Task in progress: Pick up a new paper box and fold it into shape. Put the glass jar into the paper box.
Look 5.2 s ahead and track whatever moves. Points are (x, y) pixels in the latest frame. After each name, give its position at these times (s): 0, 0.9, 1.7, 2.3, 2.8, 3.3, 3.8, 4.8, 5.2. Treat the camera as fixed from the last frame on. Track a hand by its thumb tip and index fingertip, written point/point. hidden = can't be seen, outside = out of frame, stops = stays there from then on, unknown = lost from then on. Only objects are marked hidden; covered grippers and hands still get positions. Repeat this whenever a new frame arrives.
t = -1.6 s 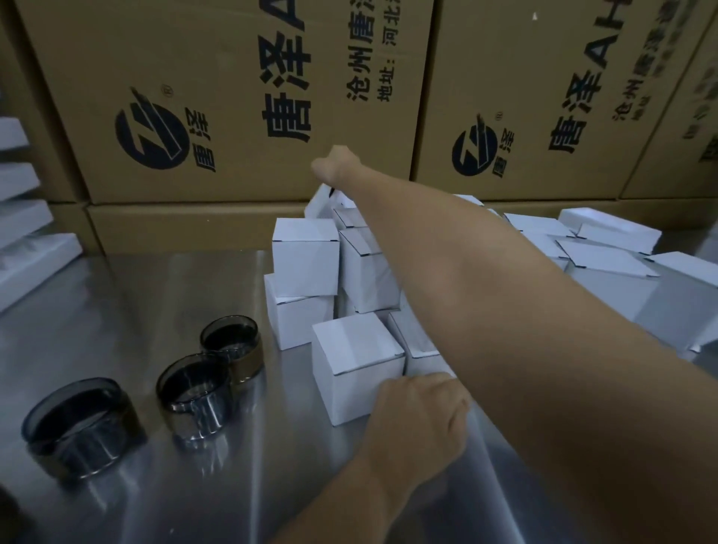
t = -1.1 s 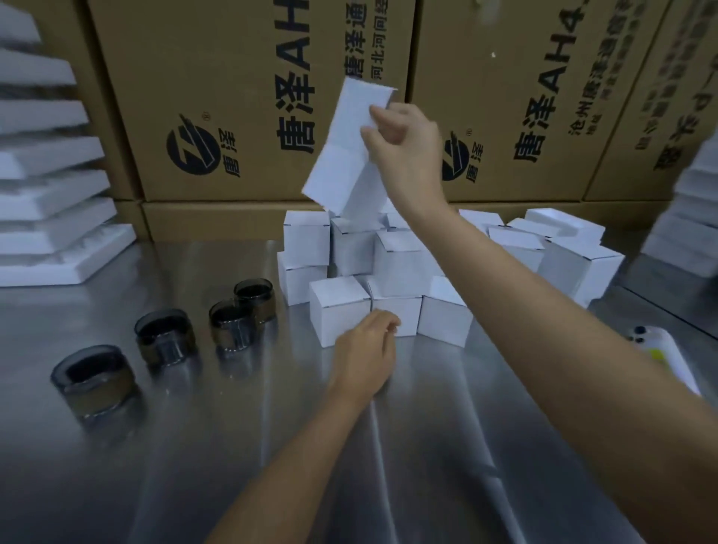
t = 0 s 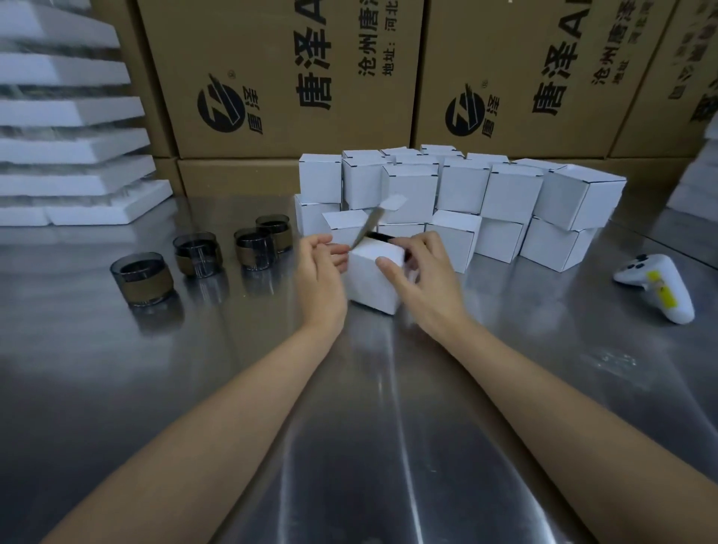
white paper box: (376, 273) (377, 278) (374, 282) (369, 291) (355, 288) (357, 287) (358, 286) (351, 296) (351, 296)
dark glass jar with brown band: (255, 249) (255, 249) (255, 249) (255, 249) (257, 241) (267, 254) (279, 254) (360, 247) (357, 260)
left hand: (319, 248)/(336, 240) (339, 238)/(338, 230) (335, 251)/(351, 275) (330, 238)/(345, 272) (268, 247)/(256, 232) (267, 243)/(283, 236) (299, 258)/(262, 234) (389, 238)/(348, 218) (377, 257)/(353, 238)
right hand: (381, 259)/(385, 245) (426, 254)/(410, 241) (401, 259)/(393, 238) (368, 304)/(393, 243) (363, 299)/(383, 250) (363, 296)/(382, 248) (366, 290)/(383, 245) (357, 299)/(375, 246) (357, 300)/(376, 247)

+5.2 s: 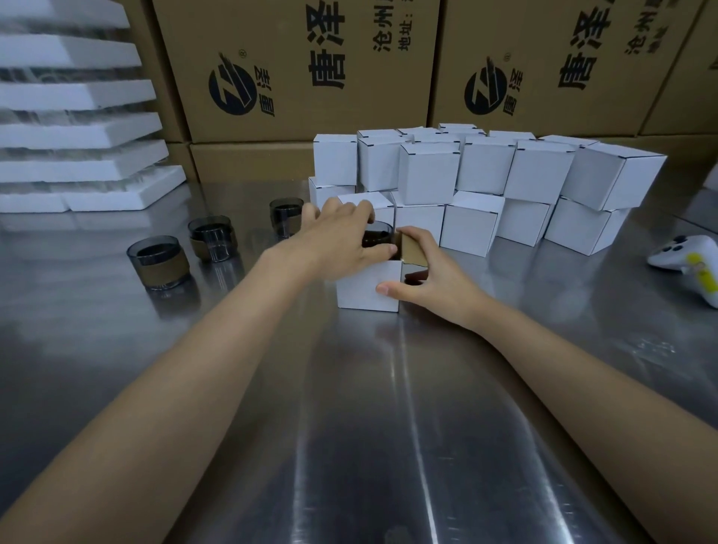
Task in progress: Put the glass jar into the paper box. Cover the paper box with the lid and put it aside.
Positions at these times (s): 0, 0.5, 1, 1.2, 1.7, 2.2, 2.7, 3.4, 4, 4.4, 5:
white paper box: (369, 280) (371, 276) (379, 272) (379, 271) (378, 273) (377, 275) (376, 284) (378, 270) stops
left hand: (396, 239)/(370, 220) (328, 175)/(346, 190) (339, 230)/(356, 245) (334, 224)/(359, 235) (354, 235)/(357, 237) (362, 242)/(361, 225) (359, 251)/(360, 210) (347, 232)/(367, 229) (385, 234)/(373, 229) (387, 246)/(377, 232) (385, 243)/(380, 228)
right hand: (376, 284)/(394, 230) (376, 285)/(393, 229) (388, 274)/(434, 211) (387, 269)/(429, 215) (386, 264)/(400, 222) (385, 266)/(411, 212) (382, 276)/(377, 250) (383, 267)/(391, 234) (395, 247)/(403, 228) (398, 248)/(398, 236) (393, 253)/(383, 242)

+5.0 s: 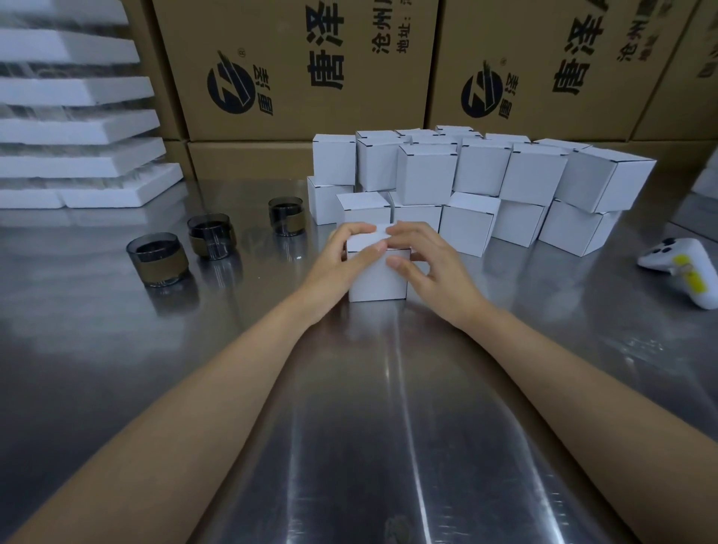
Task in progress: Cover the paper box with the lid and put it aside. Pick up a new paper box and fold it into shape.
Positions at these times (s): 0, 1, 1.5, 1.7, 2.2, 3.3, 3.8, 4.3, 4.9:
white paper box: (378, 266) (368, 173) stops
white paper box: hidden hidden hidden hidden hidden hidden hidden (400, 81) (364, 177)
left hand: (385, 243)/(379, 228) (375, 171)/(338, 146) (367, 194)/(350, 177) (357, 188)/(335, 169) (384, 228)/(387, 249) unknown
right hand: (392, 252)/(382, 241) (370, 243)/(358, 206) (370, 247)/(361, 216) (373, 245)/(362, 218) (395, 219)/(399, 240) unknown

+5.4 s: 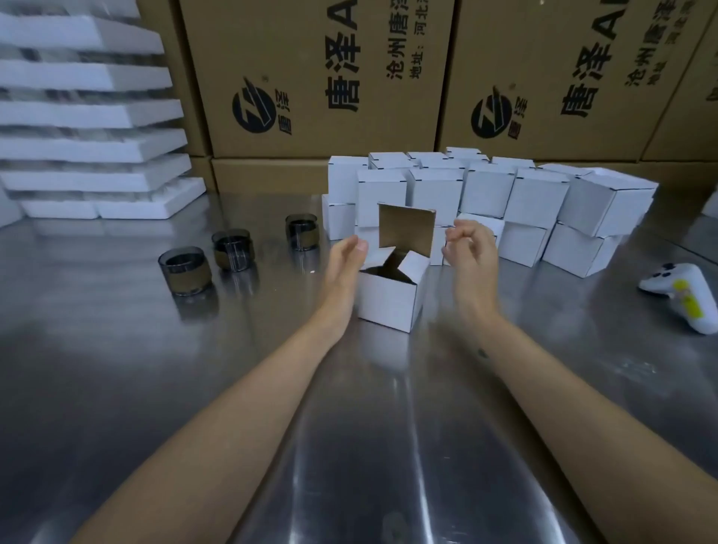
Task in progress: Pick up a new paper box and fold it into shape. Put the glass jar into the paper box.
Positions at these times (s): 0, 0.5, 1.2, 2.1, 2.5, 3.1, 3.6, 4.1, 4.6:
white paper box: (393, 289) (380, 288) (393, 289) (393, 289) (389, 300) (368, 296) (375, 289) (393, 281) (394, 280)
dark glass jar with brown band: (233, 250) (233, 250) (233, 250) (233, 250) (233, 250) (233, 250) (238, 252) (342, 273) (331, 265)
left hand: (361, 242)/(362, 238) (354, 245)/(353, 234) (361, 258)/(364, 244) (364, 260)/(366, 246) (371, 277)/(374, 268) (330, 243)/(341, 250) (268, 255)/(254, 232) (349, 285)/(348, 252) (342, 282)/(313, 234)
right hand: (453, 248)/(445, 242) (393, 259)/(406, 243) (400, 255)/(420, 240) (434, 269)/(423, 247) (432, 275)/(406, 244) (371, 310)/(389, 251) (378, 304)/(392, 255) (398, 293)/(415, 248) (397, 291)/(415, 244)

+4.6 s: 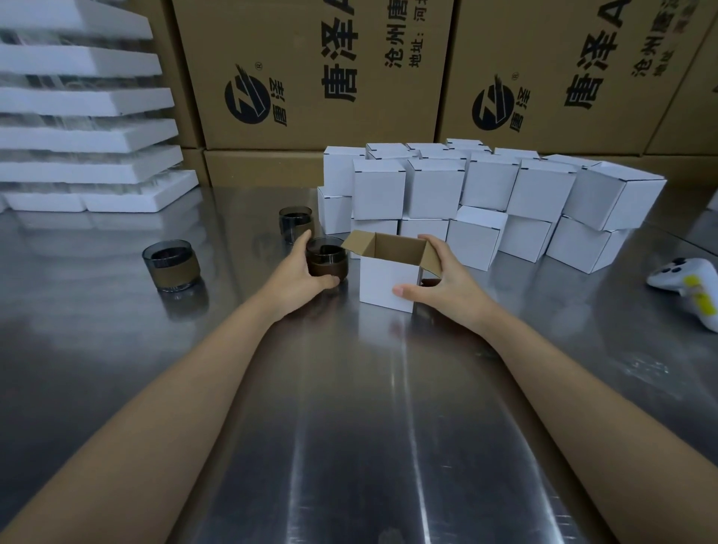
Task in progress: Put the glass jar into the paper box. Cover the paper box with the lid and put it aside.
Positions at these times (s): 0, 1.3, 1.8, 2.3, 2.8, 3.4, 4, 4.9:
white paper box: (392, 275) (363, 291) (364, 289) (374, 285) (371, 283) (372, 287) (384, 293) (385, 282)
dark glass jar with brown band: (326, 259) (376, 246) (374, 255) (374, 263) (374, 263) (374, 263) (374, 263) hidden
left hand: (337, 277)/(307, 227) (371, 260)/(385, 247) (372, 261)/(382, 251) (314, 236)/(341, 235) (353, 239)/(366, 240) (354, 261)/(355, 231) (365, 265)/(349, 224) (381, 256)/(378, 242)
right hand: (395, 286)/(414, 237) (369, 300)/(390, 248) (371, 299)/(390, 247) (380, 297)/(395, 239) (380, 297)/(421, 231) (380, 294)/(378, 244) (403, 264)/(402, 250) (387, 254)/(390, 230)

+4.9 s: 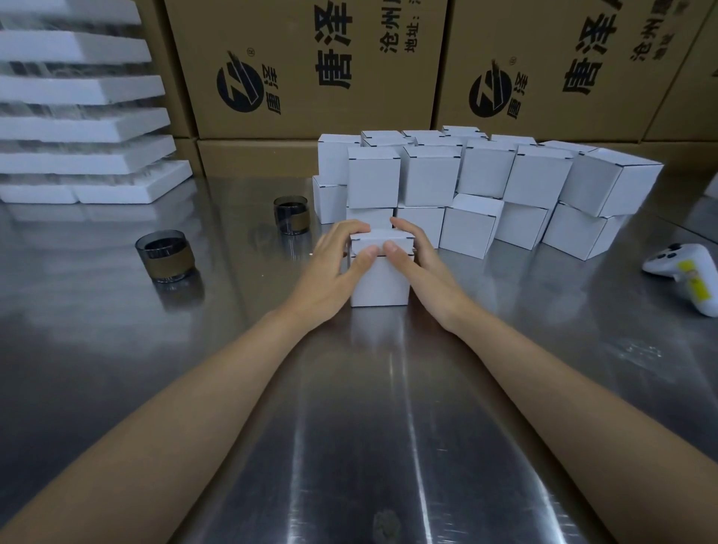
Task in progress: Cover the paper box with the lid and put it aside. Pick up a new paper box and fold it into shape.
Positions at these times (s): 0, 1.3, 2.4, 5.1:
white paper box: (380, 270) (430, 216) (483, 182) (484, 184)
left hand: (376, 244)/(373, 230) (352, 229)/(351, 220) (365, 248)/(387, 253) unknown
right hand: (382, 242)/(385, 218) (431, 225)/(466, 197) (485, 194)/(520, 167) unknown

